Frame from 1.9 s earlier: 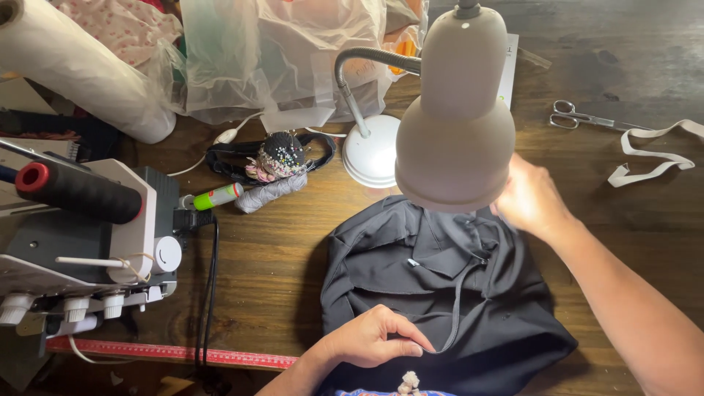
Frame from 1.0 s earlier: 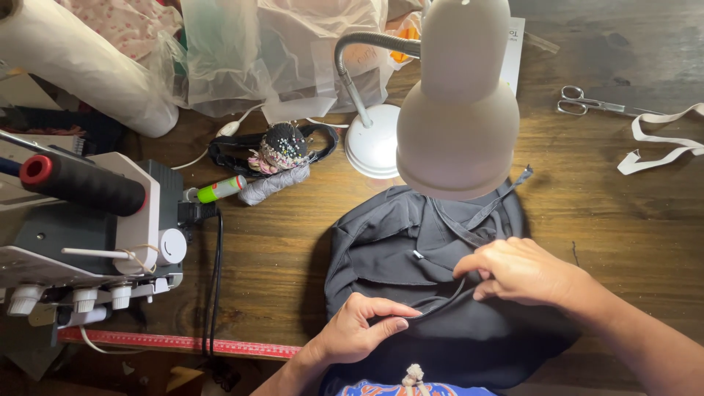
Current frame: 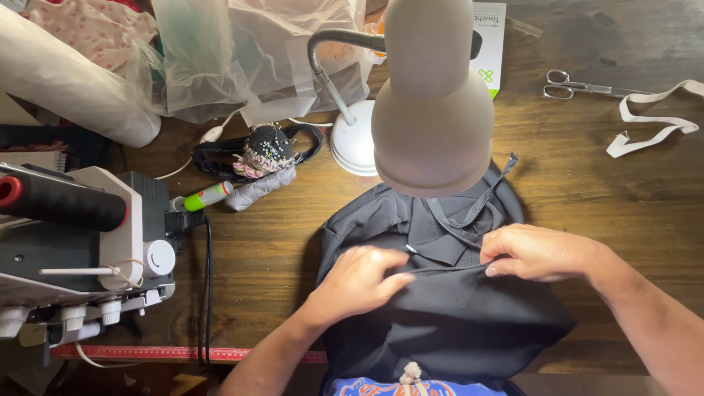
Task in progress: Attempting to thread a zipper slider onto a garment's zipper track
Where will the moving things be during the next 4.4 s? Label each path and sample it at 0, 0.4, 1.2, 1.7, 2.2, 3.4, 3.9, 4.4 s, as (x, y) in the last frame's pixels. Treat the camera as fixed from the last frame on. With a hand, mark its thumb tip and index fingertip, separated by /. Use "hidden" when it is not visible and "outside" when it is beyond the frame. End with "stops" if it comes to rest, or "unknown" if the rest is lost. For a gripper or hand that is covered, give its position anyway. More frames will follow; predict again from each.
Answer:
left hand: (411, 278)/(407, 269) (486, 270)/(484, 273) (482, 272)/(490, 272) (492, 285)/(497, 279) (501, 289)/(502, 282) (509, 306)/(500, 288) (499, 310)/(506, 291) (486, 304)/(489, 272)
right hand: (489, 273)/(496, 272) (497, 272)/(501, 273) (502, 265)/(499, 262) (495, 230)/(501, 229) (521, 250)/(518, 234) (543, 284)/(552, 279) (513, 302)/(504, 285) (502, 305)/(502, 291)

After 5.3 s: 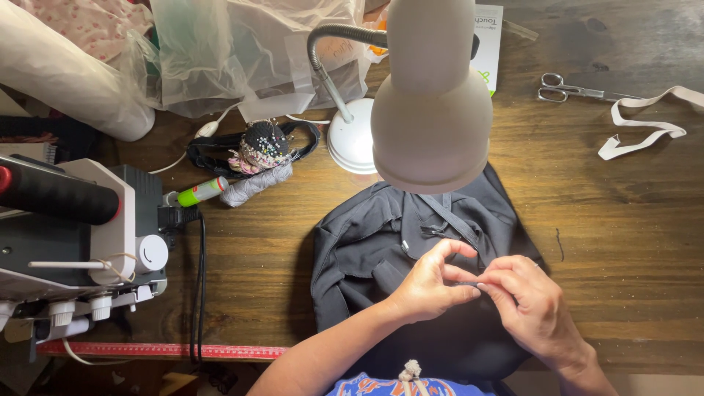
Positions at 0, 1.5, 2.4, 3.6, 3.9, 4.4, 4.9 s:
left hand: (477, 294)/(472, 259) (477, 288)/(469, 281) (459, 273)/(454, 280) (468, 295)/(467, 269) (452, 301)/(442, 262) (399, 289)/(400, 280) (396, 278)/(401, 277)
right hand: (485, 282)/(481, 281) (508, 282)/(491, 280) (505, 279)/(500, 275) (486, 287)/(473, 268) (486, 286)/(485, 281) (496, 278)/(491, 275) (443, 292)/(441, 269)

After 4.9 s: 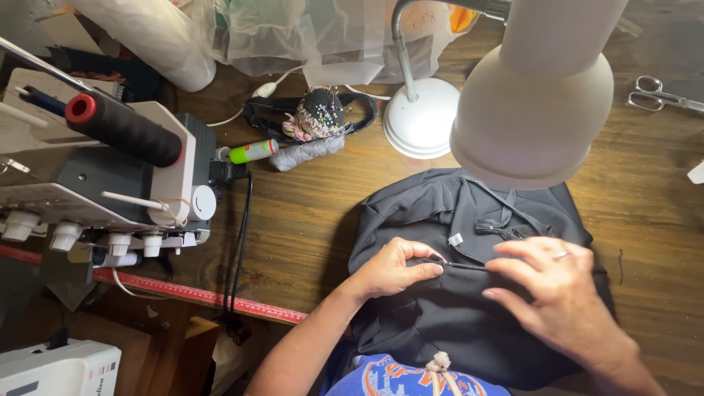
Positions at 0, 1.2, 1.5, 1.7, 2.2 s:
left hand: (442, 269)/(446, 269) (440, 275)/(440, 272) (447, 279)/(446, 274) (442, 269)/(440, 272) (437, 262)/(440, 252)
right hand: (490, 293)/(492, 269) (463, 281)/(459, 279) (463, 280)/(457, 276) (467, 284)/(471, 268) (484, 275)/(492, 268)

